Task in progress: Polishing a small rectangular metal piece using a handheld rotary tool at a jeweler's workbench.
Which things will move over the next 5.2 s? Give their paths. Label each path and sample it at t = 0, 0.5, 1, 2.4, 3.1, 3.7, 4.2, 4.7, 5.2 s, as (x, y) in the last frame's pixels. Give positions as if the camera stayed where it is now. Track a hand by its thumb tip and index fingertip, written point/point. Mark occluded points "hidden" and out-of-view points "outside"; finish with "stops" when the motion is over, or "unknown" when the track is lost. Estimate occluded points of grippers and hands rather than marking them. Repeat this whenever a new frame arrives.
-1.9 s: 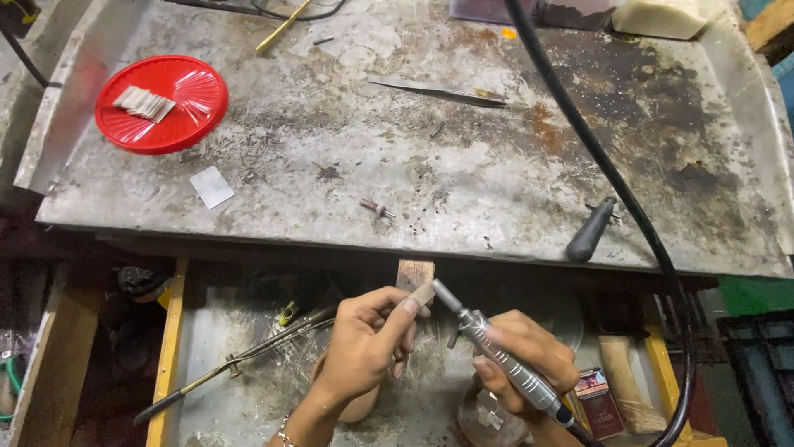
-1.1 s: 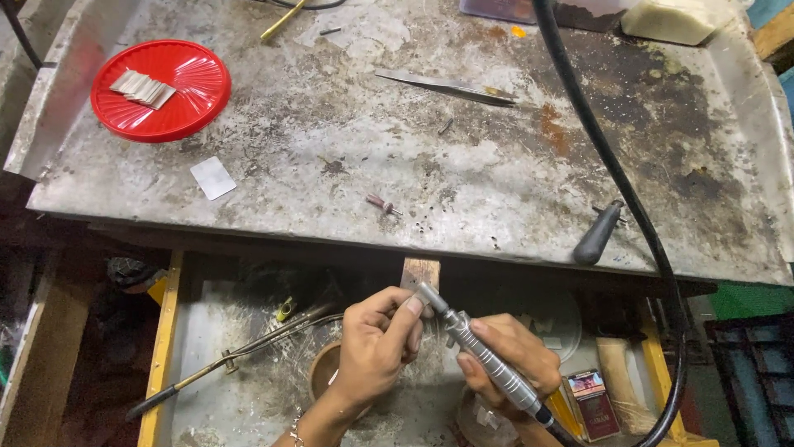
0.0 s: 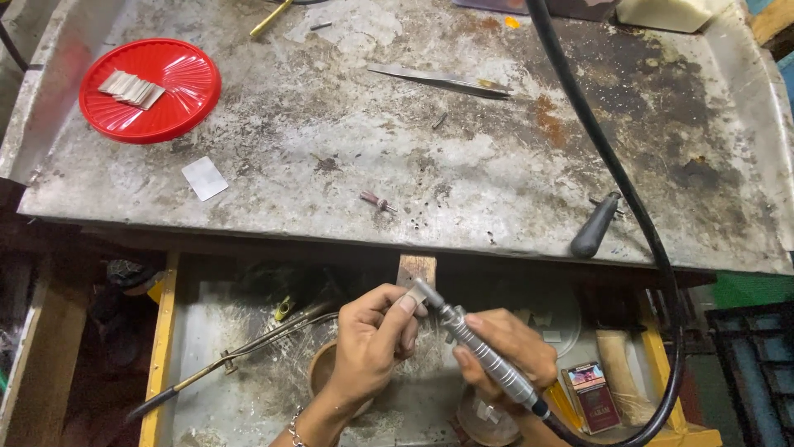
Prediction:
silver rotary tool handpiece: (490, 359) (483, 364) (486, 359) (510, 364) (491, 367) (481, 365) (482, 364) (491, 362) (482, 361)
right hand: (460, 344)/(468, 323) (451, 351)/(461, 325) (458, 344)/(467, 324) (478, 365)/(487, 367) (456, 360)/(471, 328) (448, 352)/(461, 327) (450, 352)/(462, 328) (459, 351)/(475, 327) (447, 348)/(462, 322)

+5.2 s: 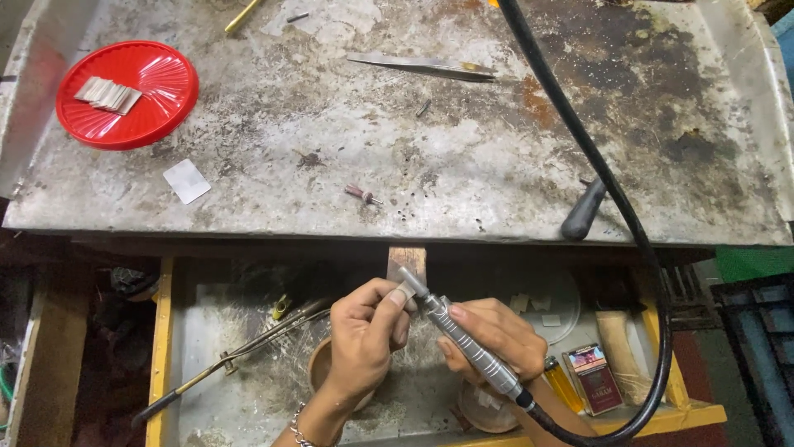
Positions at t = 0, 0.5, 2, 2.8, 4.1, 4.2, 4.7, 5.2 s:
silver rotary tool handpiece: (474, 350) (474, 350) (494, 348) (479, 353) (479, 349) (473, 351) (469, 351) (476, 346)
right hand: (439, 339)/(452, 312) (439, 337)/(451, 312) (457, 344)/(469, 310) (446, 340)/(455, 313) (444, 343)/(457, 312) (441, 338)/(453, 315) (439, 334)/(451, 317) (440, 339)/(455, 304)

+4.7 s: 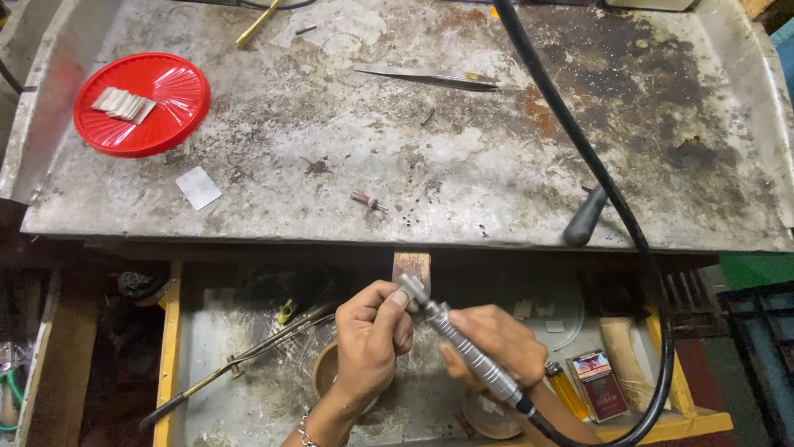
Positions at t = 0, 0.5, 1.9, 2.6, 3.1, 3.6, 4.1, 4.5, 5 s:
silver rotary tool handpiece: (473, 355) (479, 351) (500, 353) (489, 358) (485, 356) (479, 361) (487, 357) stops
right hand: (443, 339)/(454, 322) (444, 344)/(459, 309) (473, 347)/(487, 322) (457, 355)/(468, 319) (453, 355)/(464, 322) (446, 350)/(458, 326) (452, 351)/(464, 321) stops

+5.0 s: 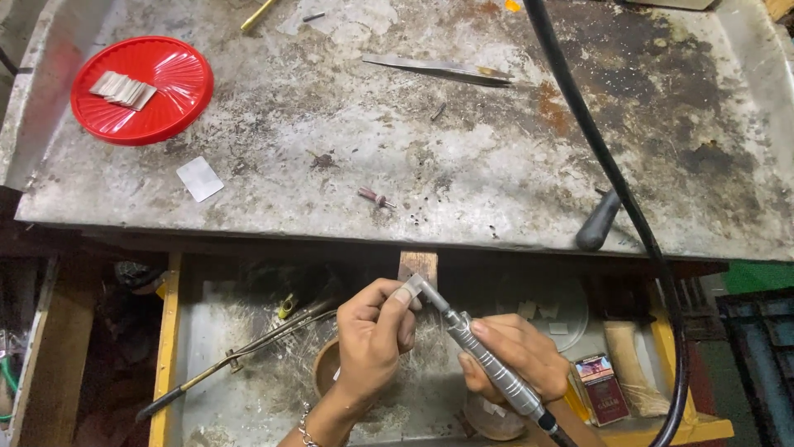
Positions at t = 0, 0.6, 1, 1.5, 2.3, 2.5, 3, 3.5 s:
right hand: (462, 356)/(476, 326) (456, 360)/(470, 335) (447, 355)/(462, 331) (465, 353)/(482, 322) (446, 354)/(461, 332) (444, 353)/(459, 331) (449, 348)/(465, 327) (450, 349)/(463, 331)

